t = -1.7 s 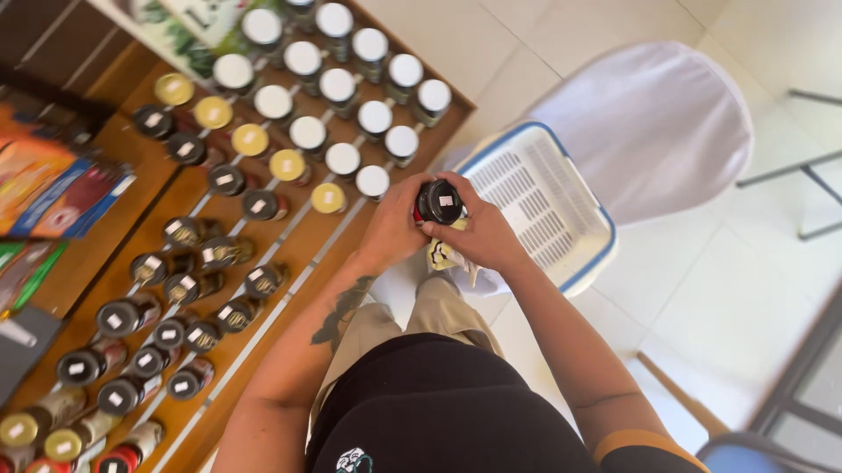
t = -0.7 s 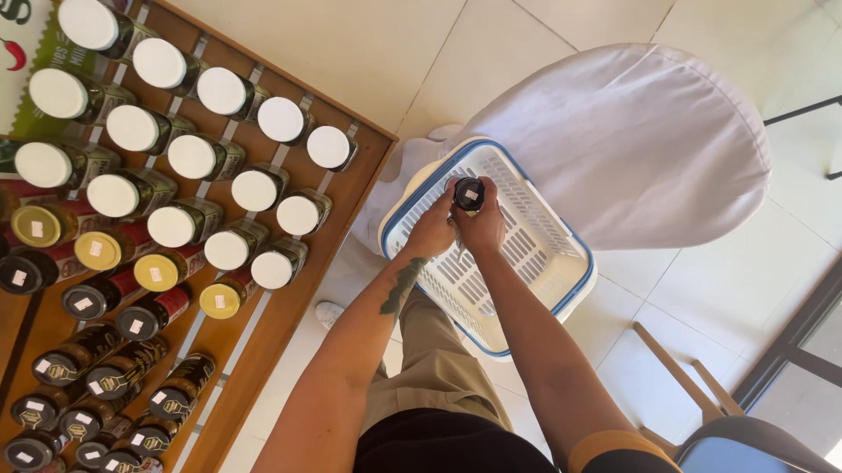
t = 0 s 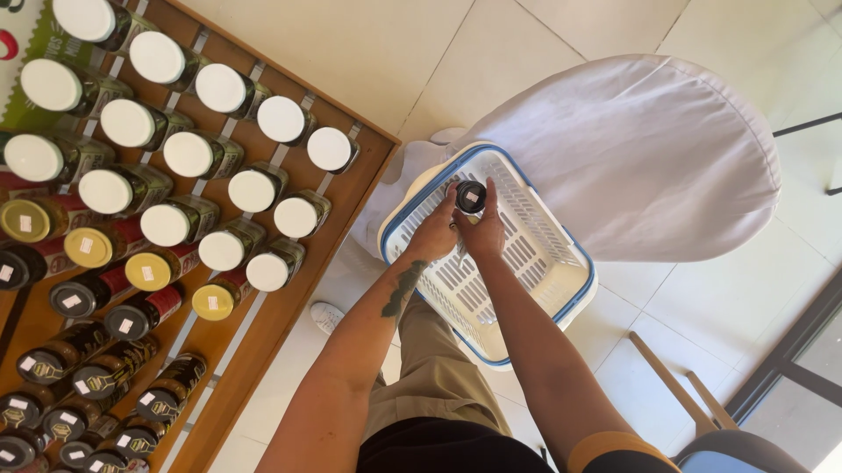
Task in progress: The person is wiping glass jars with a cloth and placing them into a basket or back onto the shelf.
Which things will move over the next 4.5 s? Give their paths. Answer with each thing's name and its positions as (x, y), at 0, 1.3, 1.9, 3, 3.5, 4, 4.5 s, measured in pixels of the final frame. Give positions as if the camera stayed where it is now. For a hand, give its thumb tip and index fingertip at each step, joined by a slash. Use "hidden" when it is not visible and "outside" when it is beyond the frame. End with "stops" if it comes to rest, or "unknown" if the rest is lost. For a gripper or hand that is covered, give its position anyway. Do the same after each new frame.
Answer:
black-lidded jar with red label: (470, 197) (492, 173) stops
black-lidded jar with red label: (139, 314) (139, 289) (174, 343) (448, 198) (444, 195) (466, 190) (466, 190)
pale yellow patterned cloth: (457, 227) (205, 323) (212, 359) hidden hidden (429, 237) (237, 309)
left hand: (453, 227)/(455, 182) (174, 321)/(153, 303) (164, 363)/(151, 335) (442, 206)/(435, 189) (440, 207)/(430, 184) (419, 234)/(422, 222) (228, 293)/(229, 270)
right hand: (454, 213)/(491, 178) (155, 312)/(125, 256) (182, 362)/(174, 307) (442, 210)/(458, 179) (440, 215)/(457, 176) (420, 241)/(427, 211) (223, 303)/(200, 277)

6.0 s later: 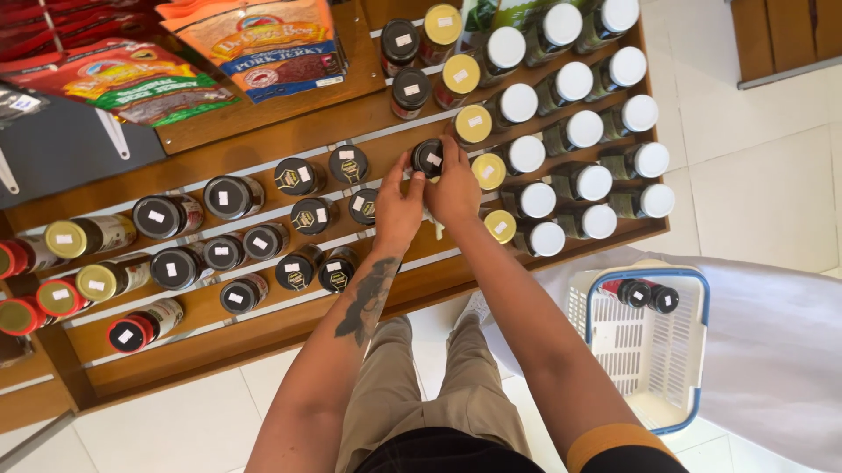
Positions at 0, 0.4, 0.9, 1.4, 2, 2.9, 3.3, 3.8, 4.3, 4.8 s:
black-lidded jar with red label: (429, 159) (550, 227) (671, 334) (635, 312) (634, 311) (629, 319) stops
black-lidded jar with red label: (409, 93) (409, 93) (409, 93) (409, 93) (409, 93) (409, 93) (409, 93) (409, 93) (391, 110) (396, 119)
pale yellow patterned cloth: (434, 223) (547, 262) (654, 358) (608, 350) (601, 341) (622, 306) (550, 274) (442, 194) (417, 135) (412, 136)
left hand: (419, 173)/(405, 152) (541, 243)/(531, 204) (662, 345)/(663, 314) (621, 322)/(608, 304) (613, 324)/(602, 303) (628, 294)/(620, 277) (534, 255)/(535, 234) (417, 171)/(414, 158) (399, 136)/(376, 88) (390, 137)/(384, 95)
right hand: (423, 179)/(444, 135) (523, 242)/(562, 205) (644, 336)/(686, 324) (621, 312)/(650, 308) (613, 311)/(646, 306) (651, 305)/(645, 285) (560, 288)/(561, 236) (440, 192)/(448, 157) (412, 126)/(425, 108) (408, 129)/(418, 111)

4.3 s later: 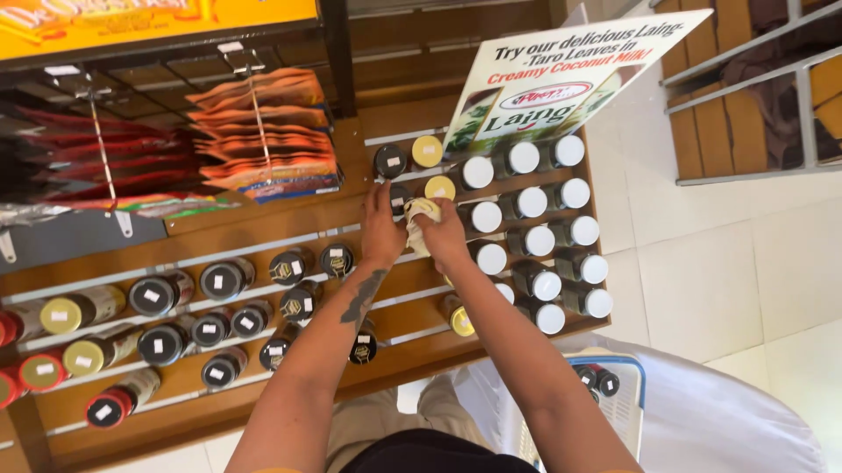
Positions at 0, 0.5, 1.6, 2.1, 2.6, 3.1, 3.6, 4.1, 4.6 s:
black-lidded jar with red label: (397, 200) (400, 206) (568, 383) (666, 425) (660, 417) (651, 387) (631, 364) (631, 378) (631, 378)
pale yellow patterned cloth: (420, 222) (416, 223) (577, 392) (630, 440) (604, 436) (603, 397) (588, 382) (578, 400) (615, 364)
left hand: (402, 220)/(385, 182) (393, 219)/(390, 186) (563, 396)/(558, 347) (635, 428)/(656, 390) (628, 424)/(645, 387) (584, 383)/(609, 364) (576, 367)/(601, 359) (587, 377)/(616, 366) (602, 349)/(619, 329)
right hand: (416, 215)/(427, 200) (413, 218)/(421, 202) (597, 389)/(590, 368) (640, 430)/(654, 412) (612, 408)/(643, 394) (611, 383)/(641, 383) (593, 370)/(619, 358) (603, 390)/(589, 388) (632, 370)/(627, 334)

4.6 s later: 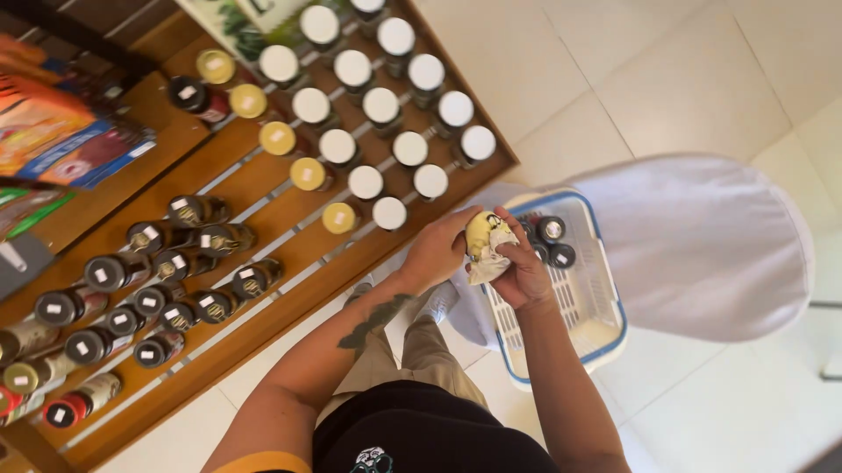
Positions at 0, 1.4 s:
pale yellow patterned cloth: (487, 246) (273, 145)
left hand: (468, 234)/(480, 206) (266, 109)/(212, 81)
right hand: (502, 247)/(499, 209) (273, 132)/(273, 111)

